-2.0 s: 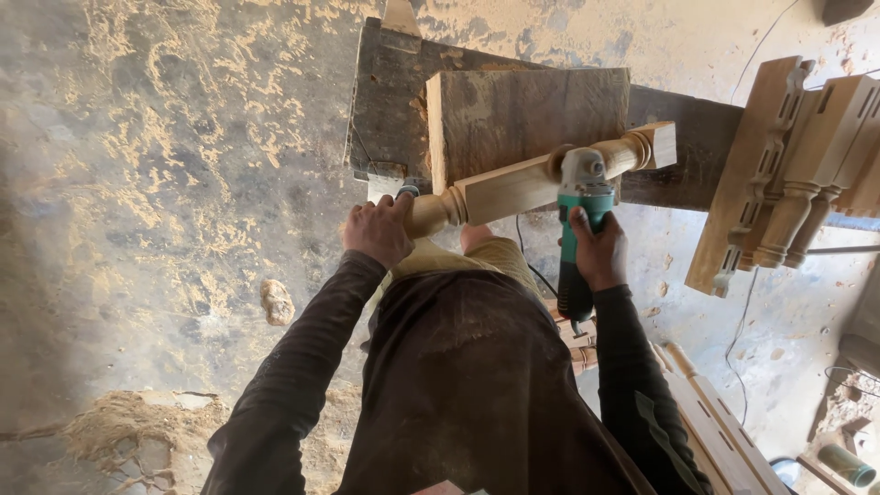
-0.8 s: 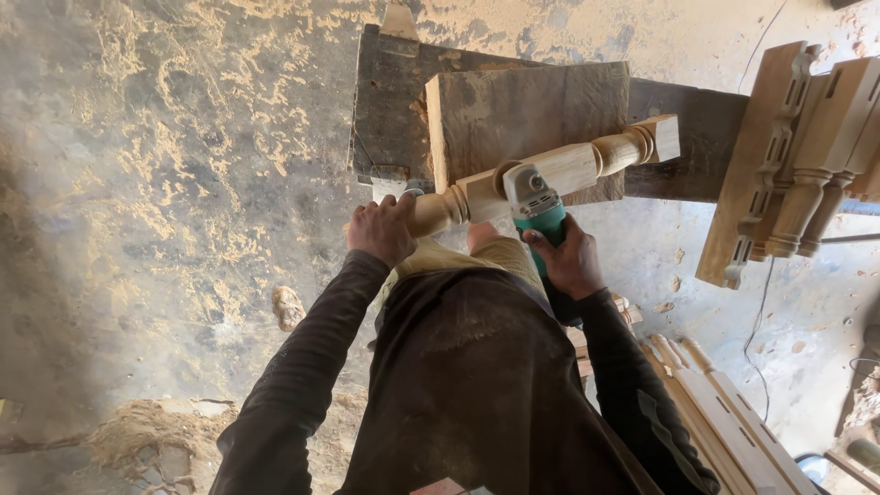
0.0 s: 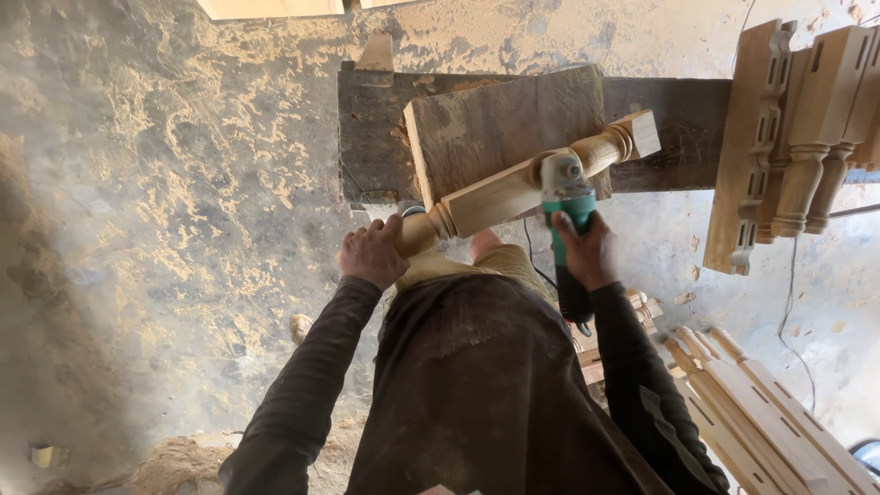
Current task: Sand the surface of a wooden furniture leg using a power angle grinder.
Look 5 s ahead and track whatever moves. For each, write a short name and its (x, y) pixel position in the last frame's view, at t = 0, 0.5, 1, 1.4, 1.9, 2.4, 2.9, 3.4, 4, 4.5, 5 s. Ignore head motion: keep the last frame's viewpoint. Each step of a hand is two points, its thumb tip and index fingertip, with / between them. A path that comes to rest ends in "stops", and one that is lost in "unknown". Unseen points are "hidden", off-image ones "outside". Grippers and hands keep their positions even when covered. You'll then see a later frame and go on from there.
turned wooden furniture leg: (500, 197) (510, 187) (487, 202) (461, 204) (459, 207) (459, 207) (465, 192) (492, 173) stops
green angle grinder: (571, 220) (556, 218) (560, 217) (562, 206) (560, 208) (557, 218) (565, 217) (539, 218) (507, 230) (556, 204) (495, 223)
left hand: (400, 257)/(397, 221) (407, 256)/(400, 218) (398, 266)/(391, 222) (397, 273)/(380, 232) (396, 277)/(380, 237) (395, 276)/(379, 236) (389, 259)/(375, 219) (380, 235)/(374, 199) stops
right hand: (559, 214)/(567, 217) (540, 224)/(556, 219) (546, 219)/(564, 224) (546, 212)/(565, 214) (546, 215)/(565, 209) (541, 226)/(562, 233) (544, 227)/(569, 219) (517, 220)/(539, 214) (487, 238)/(508, 220) (540, 201)/(549, 206) (474, 232)/(495, 210)

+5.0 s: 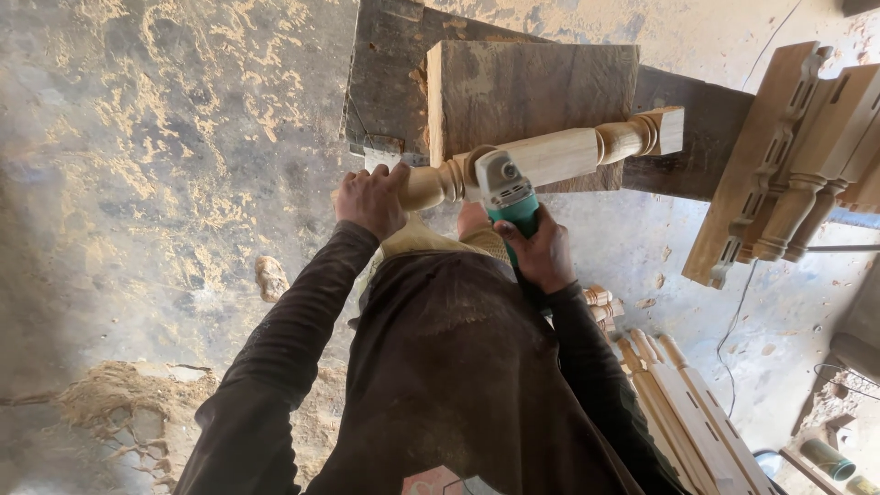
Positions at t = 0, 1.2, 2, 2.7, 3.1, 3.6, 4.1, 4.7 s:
green angle grinder: (517, 217) (550, 239) (583, 235) (601, 228) (583, 238) (530, 249) (615, 231) (599, 220)
right hand: (497, 224)/(517, 204) (537, 235)/(553, 230) (567, 230)/(580, 224) (590, 222)/(593, 224) (572, 233)/(580, 234) (511, 254)/(530, 233) (609, 221)/(605, 229) (590, 212)/(590, 221)

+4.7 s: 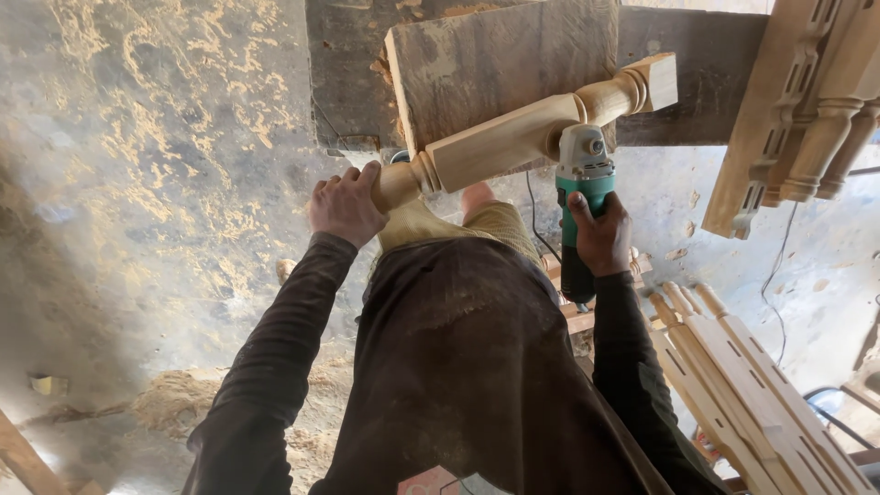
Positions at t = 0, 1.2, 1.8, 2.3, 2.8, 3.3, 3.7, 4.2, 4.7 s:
green angle grinder: (584, 199) (513, 220) (592, 188) (542, 191) (498, 202) (584, 171) (623, 175) (603, 198) (567, 210)
right hand: (573, 193)/(577, 199) (487, 230)/(512, 205) (583, 178)/(584, 187) (526, 191)/(539, 190) (474, 215)/(497, 189) (570, 167)/(578, 171) (622, 163)/(617, 173) (595, 191)/(596, 199) (552, 207)/(565, 205)

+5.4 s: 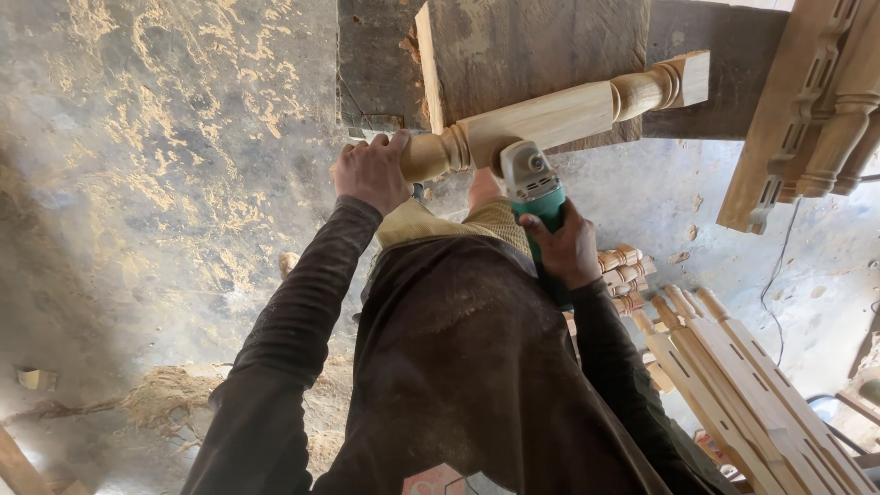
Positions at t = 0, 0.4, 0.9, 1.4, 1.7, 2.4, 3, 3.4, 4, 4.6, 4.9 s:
green angle grinder: (540, 213) (612, 189) (578, 185) (556, 180) (620, 162) (559, 176) (535, 180) (580, 167) (659, 165) (572, 229) (526, 228)
left hand: (395, 180)/(401, 137) (403, 187)/(405, 140) (402, 183)/(404, 141) (403, 181)/(408, 140) (405, 186)/(406, 142) (406, 176)/(409, 141) (410, 176)/(413, 139) (408, 175)/(410, 139) (416, 191)/(411, 145) stops
right hand: (521, 217)/(542, 201) (601, 180)/(602, 188) (565, 183)/(575, 180) (534, 186)/(551, 172) (609, 154)/(610, 165) (542, 175)/(560, 173) (514, 183)/(534, 170) (564, 165)/(572, 169) (662, 150)/(651, 161) (557, 228)/(572, 208) (508, 233)/(532, 213)

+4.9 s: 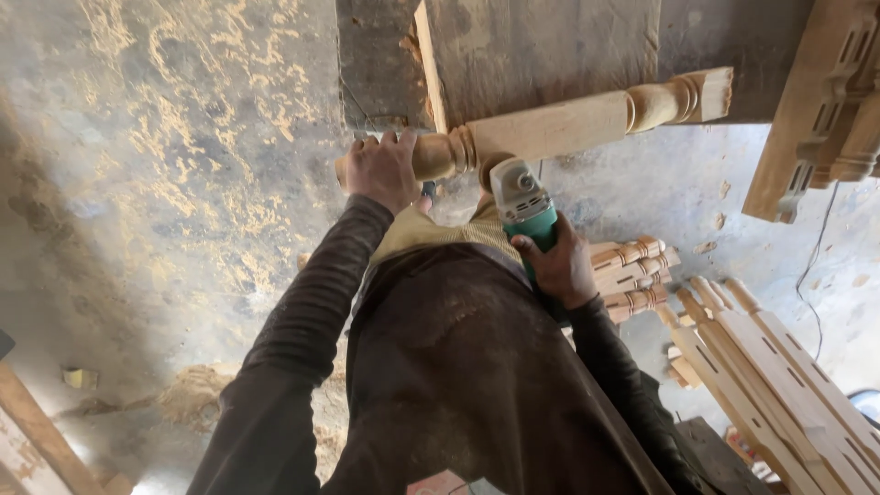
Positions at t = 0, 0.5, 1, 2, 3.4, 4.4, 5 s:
green angle grinder: (533, 231) (567, 222) (634, 199) (546, 212) (619, 159) (531, 183) (568, 170)
left hand: (420, 196)/(405, 143) (422, 193)/(405, 140) (404, 177)/(405, 142) (405, 175)/(403, 146) (409, 171)/(408, 141) (414, 160)/(412, 140) (425, 170)/(412, 142)
right hand: (514, 238)/(539, 215) (548, 223)/(565, 206) (634, 188)/(624, 195) (525, 213)/(546, 197) (619, 141)/(613, 151) (512, 179)/(531, 179) (552, 162)/(564, 165)

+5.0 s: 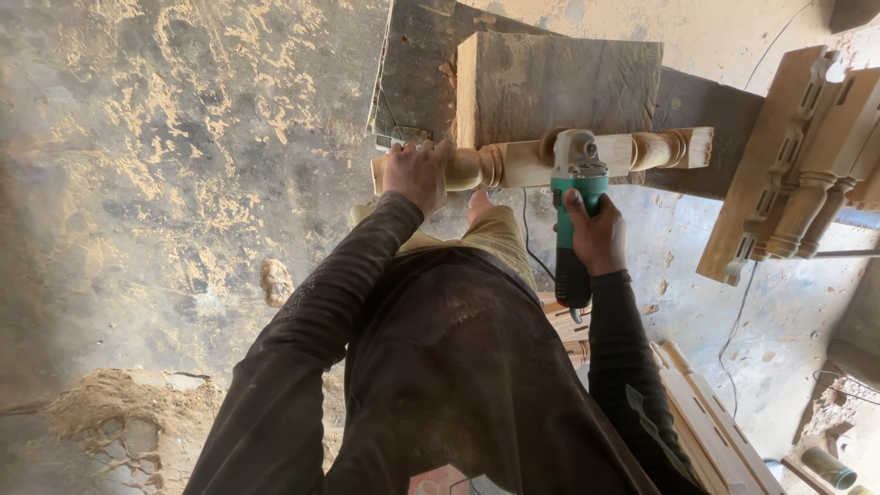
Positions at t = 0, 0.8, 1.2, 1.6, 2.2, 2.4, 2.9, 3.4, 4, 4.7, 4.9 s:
green angle grinder: (577, 203) (631, 201) (627, 204) (624, 214) (605, 224) (591, 227) (537, 232) (581, 232) (612, 222) (566, 210) (604, 208)
left hand: (444, 186)/(438, 158) (428, 188)/(431, 159) (426, 183)/(431, 157) (426, 182)/(431, 156) (426, 180)/(430, 154) (426, 180)/(428, 153) (425, 175)/(429, 151) (426, 180)/(428, 150) stops
right hand: (569, 193)/(570, 201) (635, 186)/(622, 198) (633, 191)/(618, 204) (628, 198)/(614, 210) (605, 210)/(597, 223) (588, 215)/(582, 226) (526, 228)/(541, 226) (571, 223)/(573, 229) (617, 209)/(604, 220) (553, 208)/(561, 206) (596, 197)/(595, 203)

